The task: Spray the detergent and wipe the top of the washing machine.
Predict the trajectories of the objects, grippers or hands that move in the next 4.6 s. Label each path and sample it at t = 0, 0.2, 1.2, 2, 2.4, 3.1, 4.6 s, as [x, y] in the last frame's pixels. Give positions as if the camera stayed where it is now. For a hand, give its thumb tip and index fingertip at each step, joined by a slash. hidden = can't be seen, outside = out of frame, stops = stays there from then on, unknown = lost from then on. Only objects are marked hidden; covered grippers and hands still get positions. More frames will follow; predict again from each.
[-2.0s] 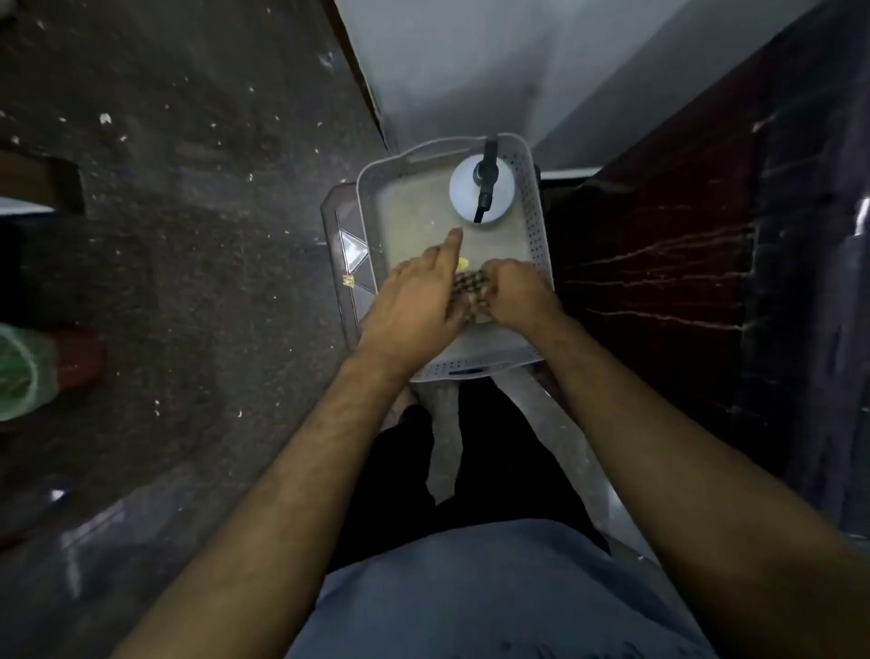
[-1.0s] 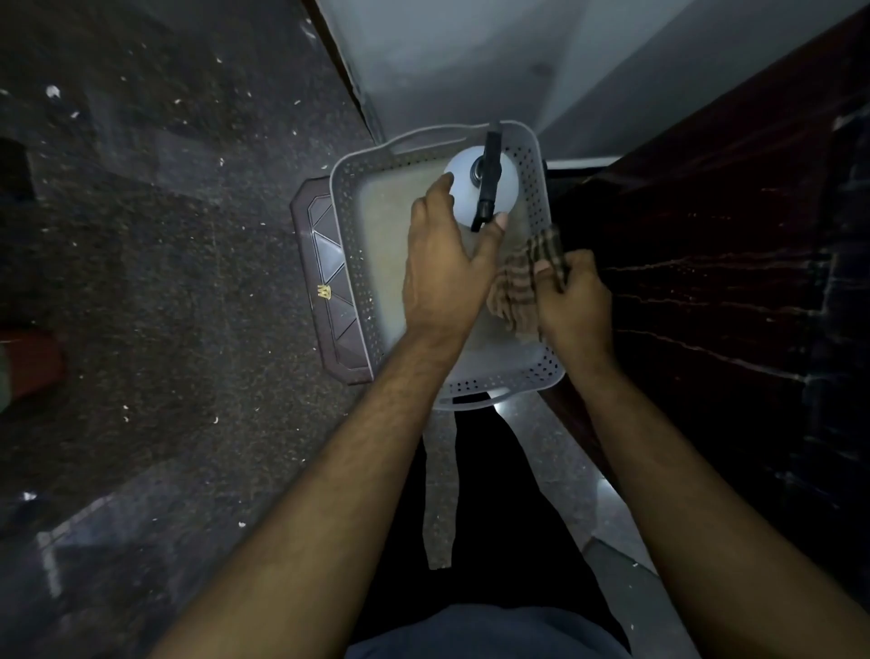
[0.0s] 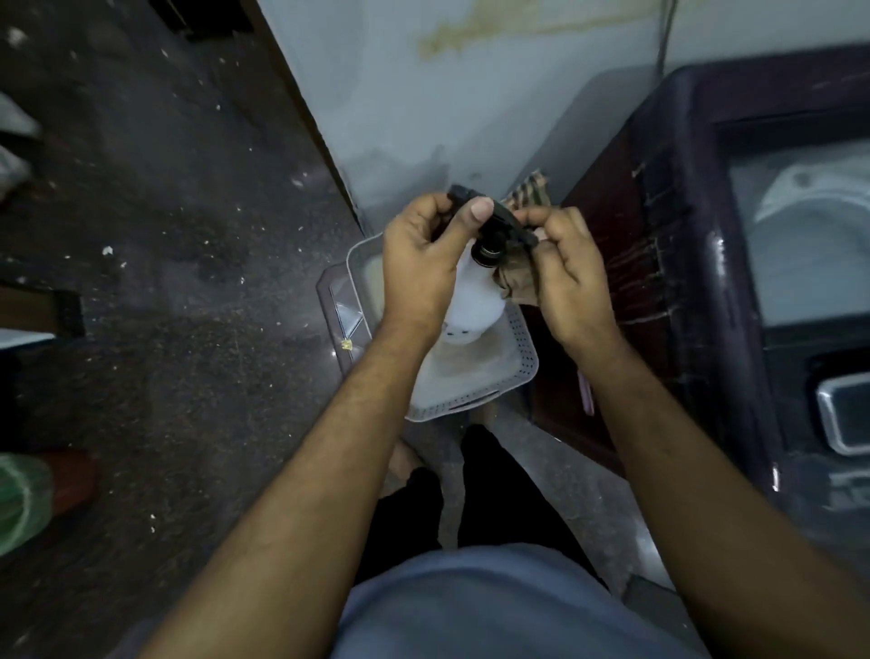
white spray bottle with black trigger: [474, 281] [491, 278] hidden outside outside [867, 303] [840, 270]
brown checked cloth: [521, 258] [550, 266] hidden hidden outside outside outside
left hand: [481, 208]/[482, 213] [523, 141]/[523, 172] unknown
right hand: [543, 239]/[515, 219] [578, 234]/[554, 240] unknown

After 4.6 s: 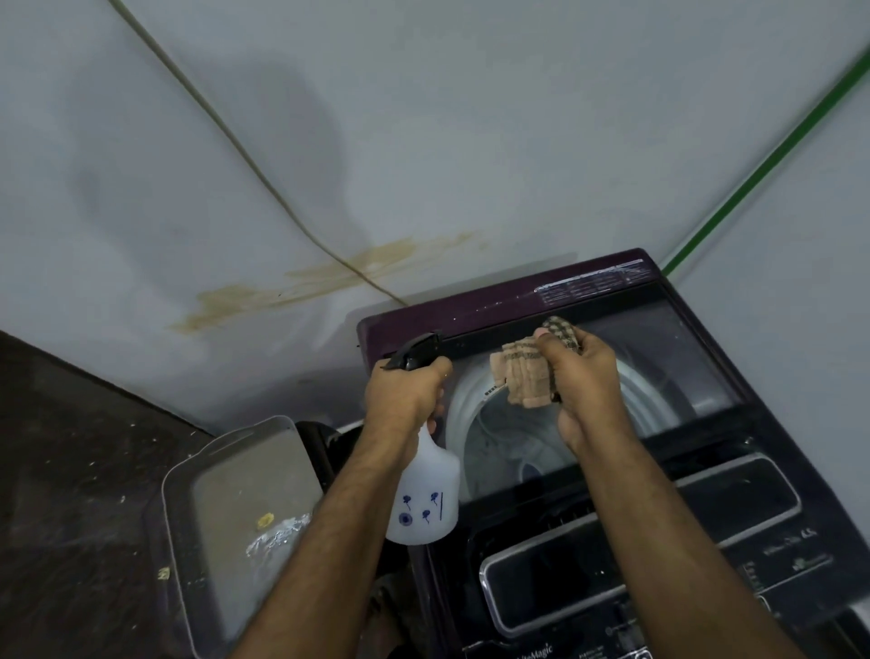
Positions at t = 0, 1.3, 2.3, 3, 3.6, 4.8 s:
white spray bottle with black trigger: [426, 469] [548, 473] [391, 537] [376, 496] [408, 459] [389, 464]
brown checked cloth: [530, 364] [648, 386] [479, 381] [471, 371] [439, 321] [417, 318]
left hand: [448, 367]/[446, 371] [599, 383]/[597, 385] [426, 412]/[429, 431] [386, 375]/[392, 385] [420, 350]/[426, 360] [413, 371]/[415, 375]
right hand: [537, 331]/[550, 324] [658, 353]/[679, 346] [478, 347]/[496, 328] [477, 342]/[480, 341] [427, 349]/[421, 340] [409, 344]/[399, 316]

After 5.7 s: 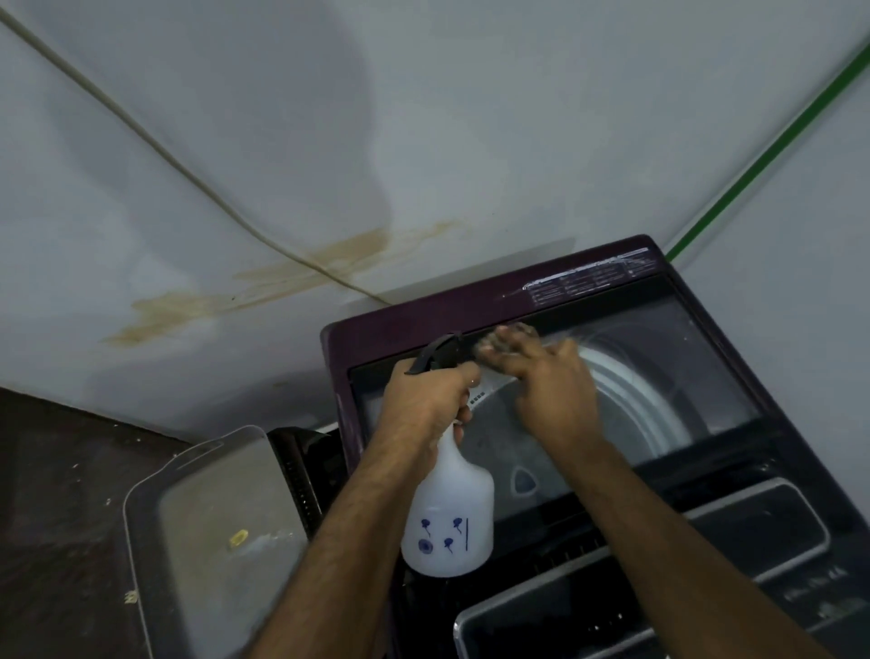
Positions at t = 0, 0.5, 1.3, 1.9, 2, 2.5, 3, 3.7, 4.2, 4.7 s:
white spray bottle with black trigger: [449, 485] [515, 452] [534, 454] [582, 438] [595, 435] [633, 405] [612, 421] [509, 461] [378, 515] [293, 584]
brown checked cloth: [504, 342] [553, 306] [545, 279] [586, 299] [623, 295] [644, 253] [578, 267] [476, 286] [392, 337] [366, 346]
left hand: [476, 378]/[475, 386] [530, 352]/[528, 352] [548, 342]/[549, 348] [592, 340]/[595, 342] [612, 333]/[613, 337] [665, 301]/[657, 308] [636, 316]/[632, 322] [523, 358]/[525, 360] [397, 398]/[398, 405] [318, 456]/[316, 462]
right hand: [518, 364]/[487, 338] [574, 328]/[542, 298] [562, 304]/[530, 275] [603, 324]/[568, 301] [644, 317]/[606, 292] [660, 278]/[631, 244] [584, 304]/[560, 269] [490, 313]/[459, 285] [416, 365]/[378, 338] [393, 359]/[347, 340]

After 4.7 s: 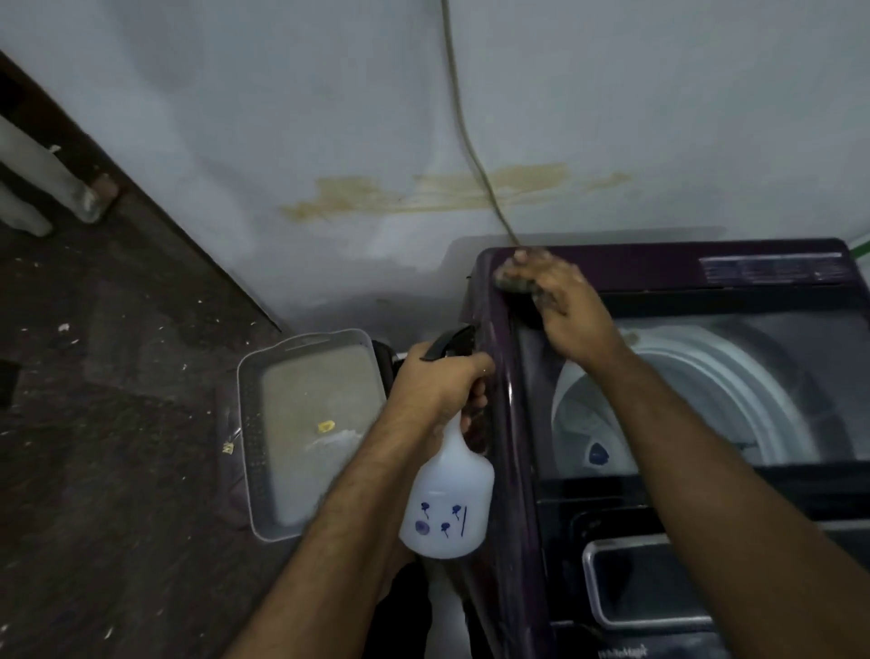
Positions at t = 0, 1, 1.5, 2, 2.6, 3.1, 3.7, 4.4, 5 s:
white spray bottle with black trigger: [450, 472] [475, 553] [493, 573] [507, 562] [477, 538] [477, 508] [579, 525] [747, 610] [796, 585]
brown checked cloth: [525, 279] [671, 410] [691, 418] [618, 397] [604, 399] [579, 335] [615, 368] [798, 407] [779, 378]
left hand: [489, 365]/[487, 370] [542, 451]/[536, 455] [584, 486]/[572, 494] [585, 475]/[578, 483] [547, 445]/[540, 452] [549, 416]/[539, 422] [661, 408]/[657, 410] [790, 487]/[781, 489] [821, 467]/[831, 470]
right hand: [547, 298]/[509, 267] [665, 425]/[669, 383] [685, 433]/[695, 390] [594, 436]/[595, 384] [601, 427]/[588, 389] [581, 364]/[567, 326] [607, 417]/[586, 378] [810, 444]/[785, 402] [784, 412]/[749, 390]

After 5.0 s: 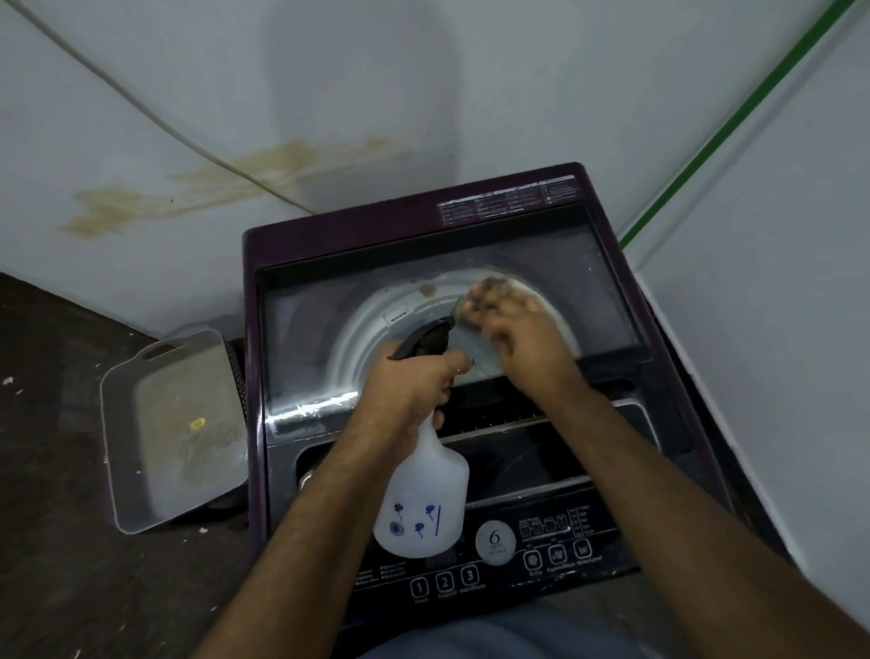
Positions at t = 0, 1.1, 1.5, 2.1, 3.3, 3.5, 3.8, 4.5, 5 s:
white spray bottle with black trigger: [426, 470] [362, 439] [345, 438] [278, 447] [434, 454] [481, 446] [548, 440] [549, 405] [532, 375]
brown checked cloth: [484, 299] [440, 287] [428, 302] [345, 270] [477, 331] [566, 327] [642, 321] [564, 271] [599, 255]
left hand: [467, 367]/[456, 367] [400, 315]/[397, 331] [381, 312]/[378, 326] [313, 329]/[295, 336] [496, 354]/[484, 345] [538, 361]/[522, 348] [620, 358]/[602, 347] [595, 328]/[587, 316] [589, 294]/[578, 285]
right hand: [493, 329]/[463, 314] [468, 314]/[431, 296] [453, 333]/[410, 314] [370, 291]/[339, 268] [492, 372]/[452, 363] [594, 353]/[551, 329] [635, 366]/[624, 316] [559, 312]/[541, 297] [610, 286]/[578, 257]

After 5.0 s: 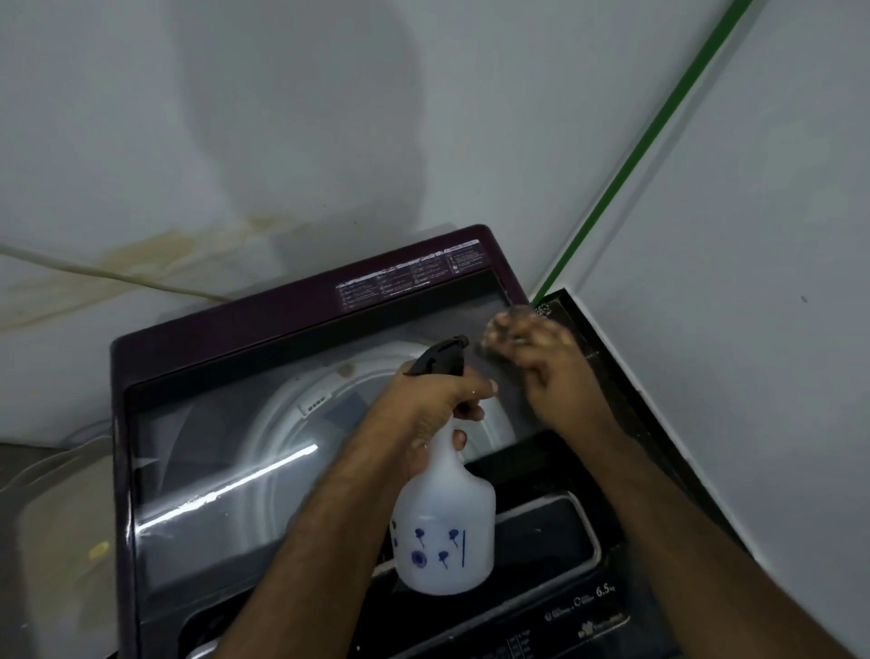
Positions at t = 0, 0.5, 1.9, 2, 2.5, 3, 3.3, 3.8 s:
white spray bottle with black trigger: [443, 497] [425, 448] [379, 416] [343, 433] [116, 547] [79, 610] [144, 586] [366, 525]
brown checked cloth: [511, 327] [446, 273] [404, 234] [362, 246] [157, 315] [75, 426] [126, 408] [427, 294]
left hand: [497, 389]/[483, 383] [472, 345]/[458, 339] [413, 306]/[402, 308] [374, 320]/[364, 324] [144, 416]/[120, 424] [94, 468]/[89, 466] [157, 452]/[157, 447] [411, 394]/[389, 407]
right hand: [528, 359]/[490, 333] [447, 306]/[424, 295] [399, 263]/[387, 235] [365, 274]/[347, 246] [172, 347]/[148, 314] [85, 471]/[97, 456] [145, 456]/[165, 411] [440, 325]/[407, 296]

